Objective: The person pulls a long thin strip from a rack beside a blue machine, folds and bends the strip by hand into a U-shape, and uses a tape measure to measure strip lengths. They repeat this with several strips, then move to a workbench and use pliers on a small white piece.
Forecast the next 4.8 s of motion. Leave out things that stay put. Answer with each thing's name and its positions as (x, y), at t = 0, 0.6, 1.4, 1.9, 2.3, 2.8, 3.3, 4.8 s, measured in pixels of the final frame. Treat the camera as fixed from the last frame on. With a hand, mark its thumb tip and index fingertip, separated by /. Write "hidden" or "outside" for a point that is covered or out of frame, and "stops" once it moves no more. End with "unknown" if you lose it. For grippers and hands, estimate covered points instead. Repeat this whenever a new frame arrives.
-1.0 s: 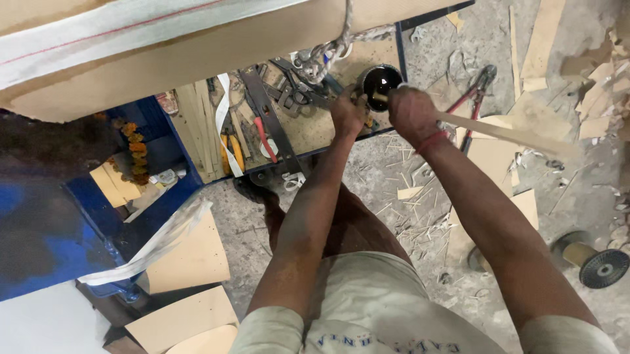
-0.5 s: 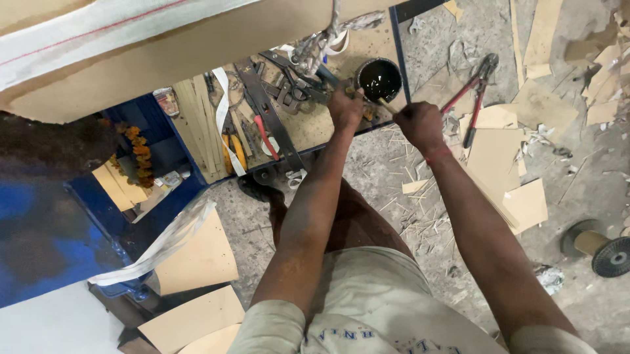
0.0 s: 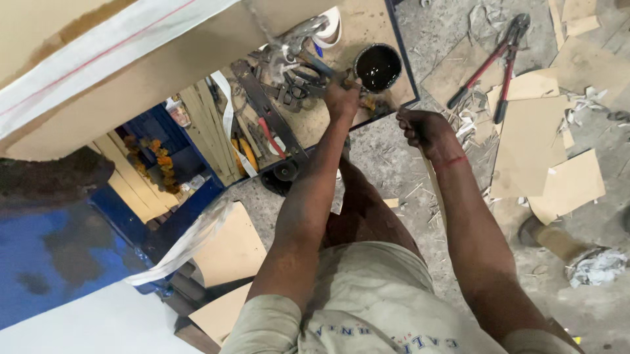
long thin tan strip: (433, 182) (428, 178) (480, 167) (472, 197) (382, 237) outside hidden hidden
left hand: (363, 69)/(351, 63) (362, 67)/(347, 59) (364, 69)/(347, 61) (368, 86)/(364, 85) (291, 152)/(310, 148) outside outside (278, 263)/(242, 243)
right hand: (393, 98)/(392, 108) (400, 94)/(395, 100) (405, 107)/(407, 108) (415, 144)/(419, 140) (333, 200)/(333, 187) outside unknown

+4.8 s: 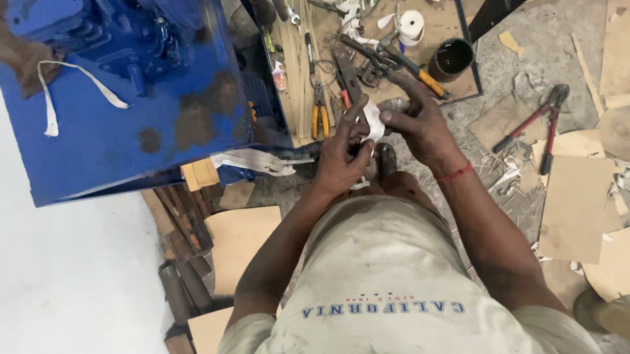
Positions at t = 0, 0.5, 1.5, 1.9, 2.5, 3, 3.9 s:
small white tape piece: (373, 122) (381, 125) (396, 99) (389, 111) (396, 99) (392, 96) (397, 85)
left hand: (371, 144)/(359, 98) (374, 145)/(365, 100) (403, 98)/(405, 94) (394, 104)/(394, 108) (395, 98)/(395, 94) (389, 96)/(396, 91) (391, 85)/(397, 79)
right hand: (386, 120)/(392, 80) (385, 114)/(388, 80) (432, 96)/(445, 65) (432, 92)/(446, 63) (425, 99)/(410, 84) (431, 102)/(409, 73) (433, 84)/(412, 56)

